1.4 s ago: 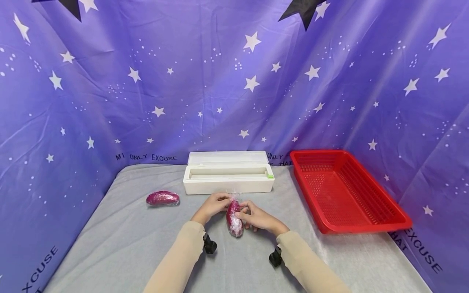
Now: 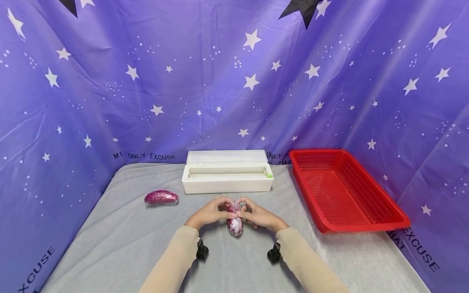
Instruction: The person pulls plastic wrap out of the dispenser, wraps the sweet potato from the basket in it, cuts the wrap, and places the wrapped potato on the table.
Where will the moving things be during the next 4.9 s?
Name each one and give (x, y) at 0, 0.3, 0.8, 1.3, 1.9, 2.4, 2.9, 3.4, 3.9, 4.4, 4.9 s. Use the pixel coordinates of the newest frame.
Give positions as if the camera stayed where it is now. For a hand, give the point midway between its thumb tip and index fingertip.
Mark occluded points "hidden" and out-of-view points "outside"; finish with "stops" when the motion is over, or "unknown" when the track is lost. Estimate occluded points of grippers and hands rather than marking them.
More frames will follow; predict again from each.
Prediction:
purple sweet potato in plastic wrap: (234, 220) (235, 220) (234, 221) (234, 222) (234, 222) (234, 222) (233, 222) (232, 224) (232, 220) (233, 217) (234, 210)
left hand: (238, 213) (236, 215) (235, 217) (235, 220) (234, 221) (234, 221) (236, 220) (234, 222) (229, 219) (230, 220) (229, 207)
right hand: (239, 210) (238, 212) (238, 218) (239, 220) (239, 221) (238, 216) (237, 220) (241, 214) (243, 220) (244, 218) (243, 214)

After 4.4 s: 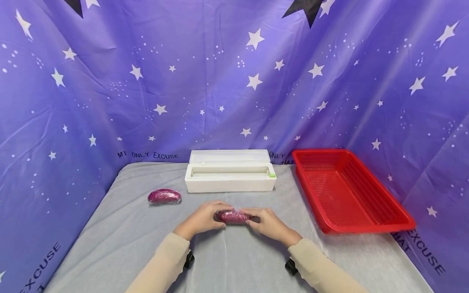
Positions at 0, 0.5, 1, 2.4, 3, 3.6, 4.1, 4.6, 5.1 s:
purple sweet potato in plastic wrap: (235, 216) (236, 210) (236, 208) (215, 204) (180, 205) (157, 209) stops
left hand: (233, 219) (231, 207) (231, 201) (207, 198) (170, 202) (144, 206) stops
right hand: (246, 218) (245, 213) (243, 211) (225, 208) (196, 204) (174, 212) (174, 213) (177, 214) (179, 211)

